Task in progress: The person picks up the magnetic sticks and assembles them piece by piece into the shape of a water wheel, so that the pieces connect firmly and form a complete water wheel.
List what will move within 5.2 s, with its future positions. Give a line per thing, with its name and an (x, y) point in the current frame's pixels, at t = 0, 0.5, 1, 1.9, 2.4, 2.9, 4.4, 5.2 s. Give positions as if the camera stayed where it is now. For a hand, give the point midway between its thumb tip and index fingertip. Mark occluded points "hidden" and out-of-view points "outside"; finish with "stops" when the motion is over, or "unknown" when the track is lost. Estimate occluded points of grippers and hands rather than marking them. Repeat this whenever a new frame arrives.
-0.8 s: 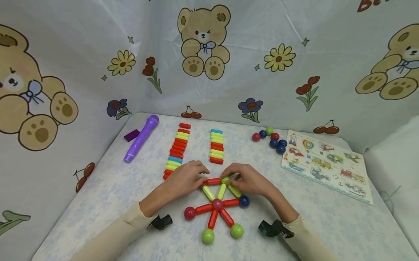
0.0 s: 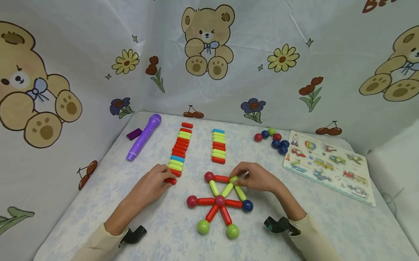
red magnetic stick: (170, 181) (187, 182) (197, 183) (205, 182) (210, 179) (216, 177) (223, 178) hidden
red magnetic stick: (175, 173) (175, 173) (175, 173) (175, 173) (175, 173) hidden (199, 178) (204, 179)
left hand: (175, 184) (191, 185) (201, 185) (208, 182) (214, 181) (196, 174) (203, 180) (208, 181)
right hand: (235, 181) (236, 182) (235, 182) (238, 190) (226, 177) (227, 178) (235, 184) (236, 186)

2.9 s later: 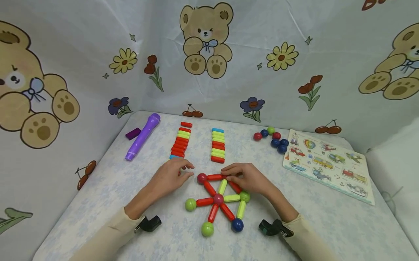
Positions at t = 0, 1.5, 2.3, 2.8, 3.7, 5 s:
red magnetic stick: hidden (198, 178) (203, 179) (209, 176) (215, 175) (218, 175)
yellow-green magnetic stick: (174, 167) (174, 167) (174, 167) (174, 167) (174, 169) (195, 178)
left hand: (195, 174) (202, 180) (208, 181) (213, 176) (178, 172) (199, 179)
right hand: (226, 178) (234, 183) (235, 185) (222, 177) (228, 174) (231, 178)

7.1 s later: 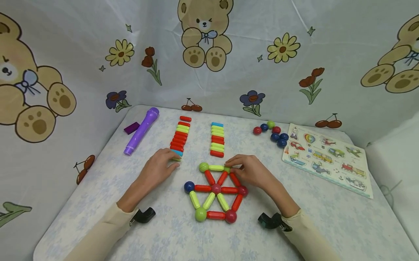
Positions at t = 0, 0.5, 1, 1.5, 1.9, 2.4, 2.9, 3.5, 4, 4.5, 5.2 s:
yellow-green magnetic stick: (175, 158) (176, 158) (185, 163) (198, 166) (200, 168) (199, 169) (199, 171) (200, 170) (199, 173) (199, 173) hidden
light blue magnetic stick: (177, 152) (177, 152) (177, 152) (177, 152) (177, 152) (177, 152) (177, 152) (177, 152) (177, 153) (180, 156) (212, 170)
left hand: (182, 164) (178, 162) (190, 166) (203, 168) (205, 170) (204, 170) (204, 172) (205, 171) (179, 157) (181, 160) (215, 174)

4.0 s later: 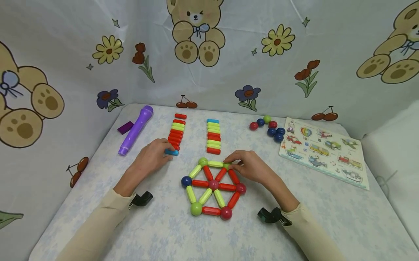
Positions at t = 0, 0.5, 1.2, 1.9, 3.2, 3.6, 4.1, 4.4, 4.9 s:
light blue magnetic stick: (172, 152) (175, 155) (208, 169) (214, 177) (213, 181) stops
dark blue magnetic ball: (278, 138) (278, 138) (278, 138) hidden (220, 164) (214, 173) stops
red magnetic stick: (174, 146) (174, 146) (174, 146) (174, 146) hidden (171, 147) (181, 153) (195, 168) (200, 170)
left hand: (175, 156) (176, 158) (211, 173) (218, 182) (191, 150) (176, 148) (186, 156) (200, 171) (203, 169)
right hand: (230, 166) (230, 166) (230, 166) (256, 142) (222, 167) (216, 177) stops

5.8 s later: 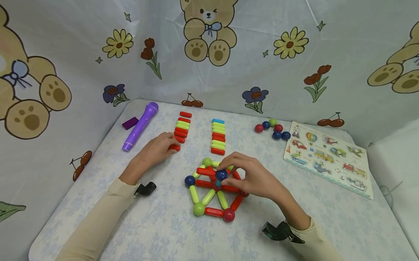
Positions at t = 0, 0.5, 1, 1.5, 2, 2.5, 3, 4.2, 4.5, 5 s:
red magnetic stick: (175, 147) (189, 158) (189, 172) (190, 175) stops
dark blue magnetic ball: (277, 136) (277, 136) (276, 135) (276, 135) (259, 135) (190, 160) (189, 170) stops
red magnetic stick: (180, 139) (180, 139) (180, 139) (180, 139) (180, 139) (180, 139) (180, 139) (174, 150) (192, 176) (211, 185)
left hand: (180, 150) (192, 162) (192, 175) (194, 178) (194, 177) (181, 166) (177, 155) (178, 152) (196, 179) (216, 191)
right hand: (223, 179) (231, 168) (273, 134) (277, 136) (261, 135) (194, 163) (191, 174) (224, 175) stops

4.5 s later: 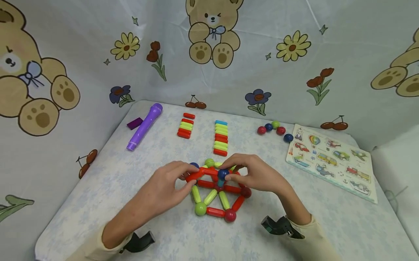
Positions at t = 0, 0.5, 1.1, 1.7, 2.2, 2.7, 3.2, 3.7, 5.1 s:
red magnetic stick: (194, 175) (213, 185) (213, 186) (213, 186) (213, 186) (213, 186) (213, 186) (213, 186) hidden
red magnetic stick: (183, 135) (183, 135) (182, 136) (181, 138) (169, 157) (194, 193) (202, 203) (202, 204) hidden
dark blue magnetic ball: (288, 138) (288, 138) (288, 138) (288, 138) (288, 138) (288, 138) (288, 138) (288, 137) (201, 197)
left hand: (199, 178) (218, 190) (195, 146) (185, 141) (174, 161) (196, 198) (205, 206) (199, 200) (197, 174)
right hand: (226, 175) (226, 175) (226, 174) (226, 175) (226, 175) (229, 169) (271, 134) (290, 135) (204, 202)

